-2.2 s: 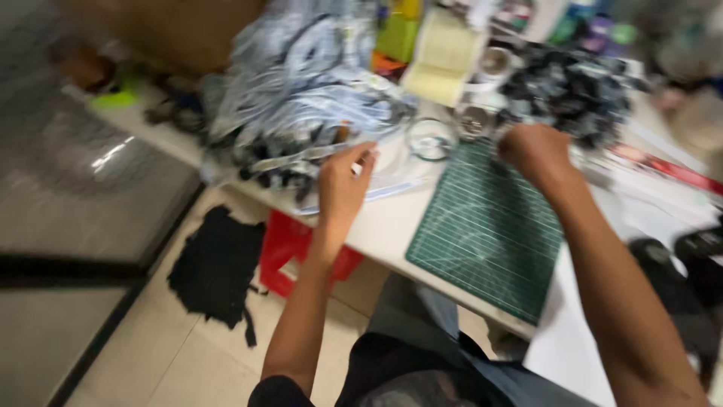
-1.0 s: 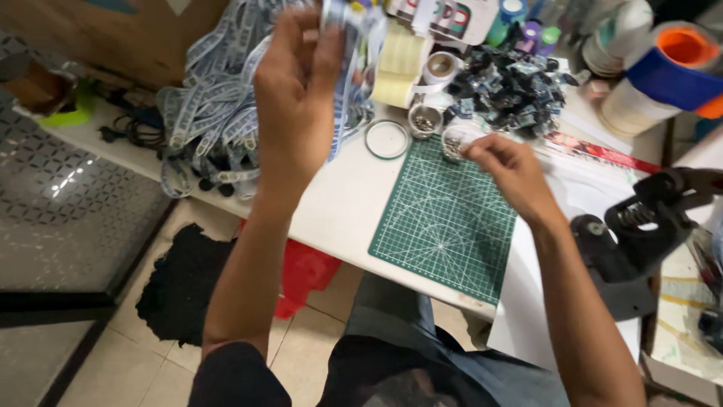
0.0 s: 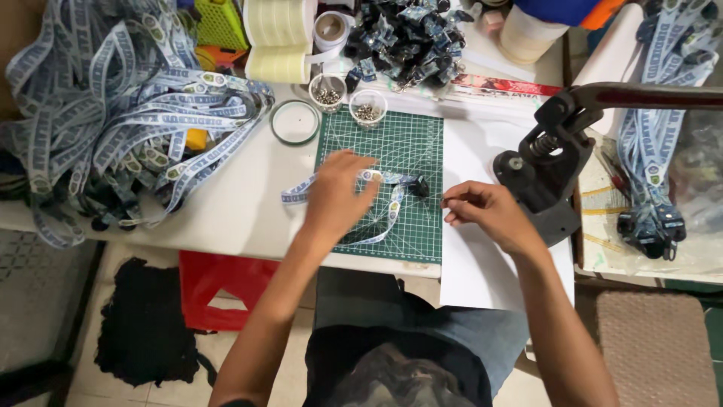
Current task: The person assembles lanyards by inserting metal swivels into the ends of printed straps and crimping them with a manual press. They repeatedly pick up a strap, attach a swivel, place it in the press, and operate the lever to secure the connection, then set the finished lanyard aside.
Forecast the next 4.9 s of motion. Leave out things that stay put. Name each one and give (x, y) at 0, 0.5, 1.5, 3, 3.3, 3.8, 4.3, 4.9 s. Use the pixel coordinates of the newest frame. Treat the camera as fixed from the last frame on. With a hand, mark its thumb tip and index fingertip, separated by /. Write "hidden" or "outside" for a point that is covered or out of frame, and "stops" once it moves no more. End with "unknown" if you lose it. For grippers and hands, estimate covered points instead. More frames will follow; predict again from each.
blue printed lanyard with black clip: (378, 203) (362, 208) (363, 204) (366, 205) (368, 204) (368, 202) (366, 202) (362, 201)
left hand: (376, 180)/(372, 161) (417, 178)/(421, 178) (423, 199)/(424, 190) (431, 205)/(430, 193) (431, 205)/(430, 192) (432, 199)/(430, 187) (429, 203)/(430, 195) (412, 187)/(413, 180)
right hand: (452, 204)/(445, 201) (457, 217)/(450, 215) (440, 203)/(437, 198) (444, 202)/(441, 203) (442, 204)/(440, 203) (442, 201)/(447, 180) (442, 204)/(435, 194) (425, 191)/(421, 188)

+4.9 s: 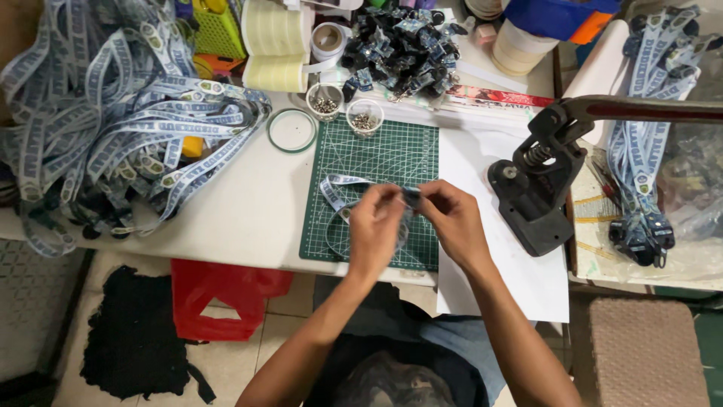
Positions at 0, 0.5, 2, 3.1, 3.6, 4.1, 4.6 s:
blue printed lanyard with black clip: (352, 209) (224, 206) (302, 236) (317, 232) (316, 232) (320, 235) (341, 219)
left hand: (402, 195)/(403, 188) (264, 151)/(253, 139) (392, 191)/(390, 183) (410, 206)/(407, 194) (414, 208)/(414, 198) (421, 217)/(423, 204) (442, 186)/(438, 181)
right hand: (415, 199)/(411, 196) (339, 95)/(339, 92) (434, 195)/(422, 191) (420, 203)/(417, 201) (427, 201)/(421, 202) (446, 195)/(425, 198) (475, 204)/(474, 186)

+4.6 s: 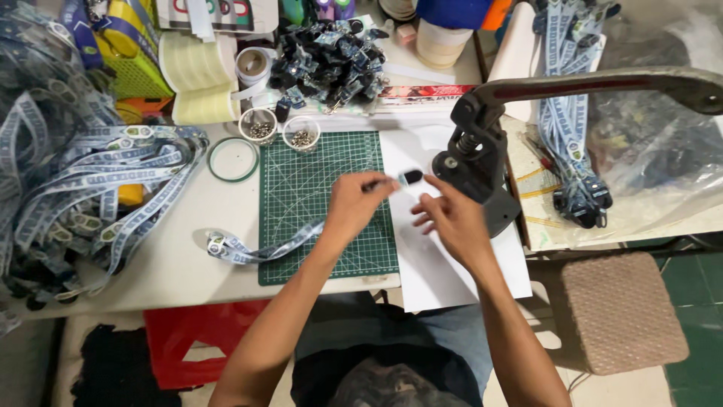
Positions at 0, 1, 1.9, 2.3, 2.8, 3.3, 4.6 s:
blue printed lanyard with black clip: (303, 235) (348, 203) (352, 205) (352, 209) (353, 200) stops
metal lever of hand press: (599, 81) (599, 81) (599, 81) (566, 97) (554, 131) (538, 141) (614, 88)
left hand: (393, 185)/(389, 181) (449, 158)/(446, 154) (455, 173)/(453, 163) (456, 176)/(451, 165) (474, 154)/(471, 125) (656, 266)/(642, 241) (444, 147)/(436, 140)
right hand: (426, 197)/(424, 179) (467, 148)/(470, 147) (609, 69)/(632, 64) (581, 137)/(598, 148) (551, 154)/(567, 174) (537, 168)/(549, 182) (542, 225)/(530, 197)

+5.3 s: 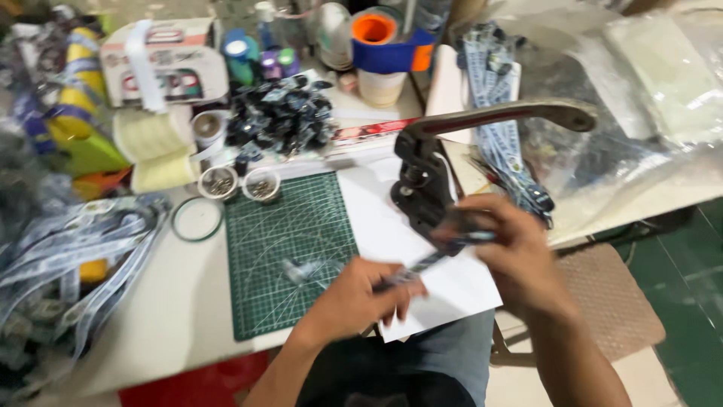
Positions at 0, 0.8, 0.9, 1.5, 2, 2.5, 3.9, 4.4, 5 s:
blue printed lanyard with black clip: (378, 280) (629, 92) (611, 92) (581, 97) (579, 108) (582, 97) (570, 98) (556, 96) (555, 96)
left hand: (415, 288)/(419, 296) outside/(510, 3) outside outside outside outside outside outside outside
right hand: (480, 252)/(474, 211) (683, 252)/(702, 247) (646, 230)/(668, 222) (626, 231)/(640, 226) (629, 243)/(640, 238) (628, 240)/(637, 235) (601, 250)/(604, 249) (593, 246)/(591, 239) (615, 248)/(604, 243)

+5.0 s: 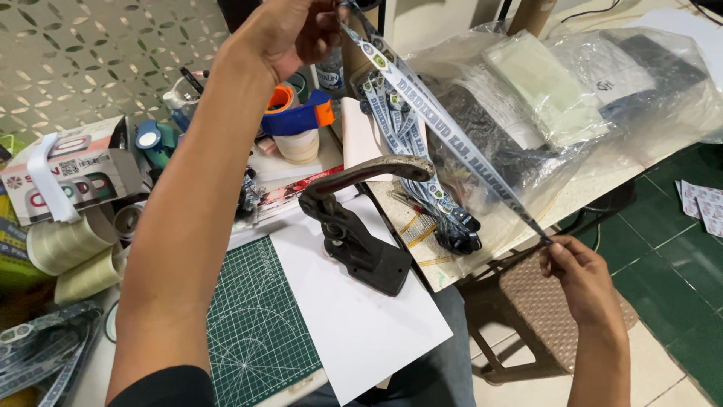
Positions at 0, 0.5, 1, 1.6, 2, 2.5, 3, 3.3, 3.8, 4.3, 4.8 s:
blue printed lanyard with black clip: (443, 127) (444, 126) (447, 138) (443, 137) (451, 134) (421, 135) (415, 136) (426, 135) (434, 132) (435, 137) (435, 139)
left hand: outside/(333, 9) (360, 21)/(357, 17) (363, 26)/(364, 28) (368, 13)/(367, 39) (357, 2)/(358, 15) (335, 27)/(331, 28) (328, 31)/(326, 32) (339, 33)/(336, 33) (343, 34)/(339, 33) (340, 32)/(339, 25) (338, 31)/(322, 26)
right hand: (554, 247)/(544, 244) (550, 251)/(542, 249) (556, 250)/(547, 247) (560, 250)/(552, 244) (542, 251)/(544, 240) (511, 251)/(522, 239) (504, 252)/(513, 242) (513, 251)/(523, 242) (521, 250)/(532, 242) stops

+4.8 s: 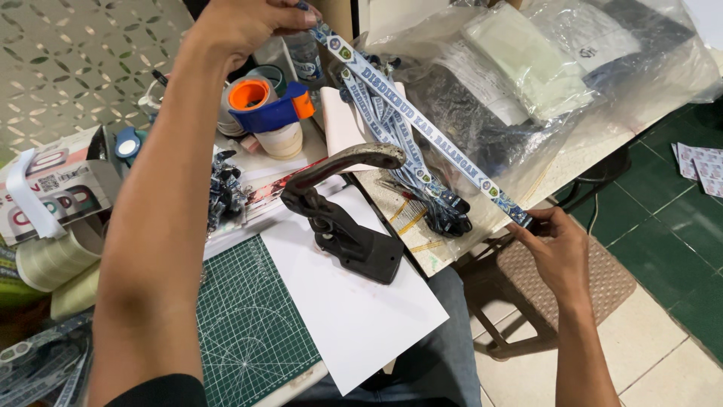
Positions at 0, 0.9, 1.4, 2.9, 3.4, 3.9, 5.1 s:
blue printed lanyard with black clip: (418, 122) (428, 113) (425, 119) (385, 122) (387, 137) (399, 141) (399, 141)
left hand: (309, 17)/(292, 14) (315, 19)/(313, 14) unknown
right hand: (513, 227)/(527, 217) (531, 221)/(538, 207) (533, 219)/(533, 215) (462, 221)/(460, 207) (460, 218)/(465, 200) (488, 268)/(481, 251) (275, 331)/(257, 312)

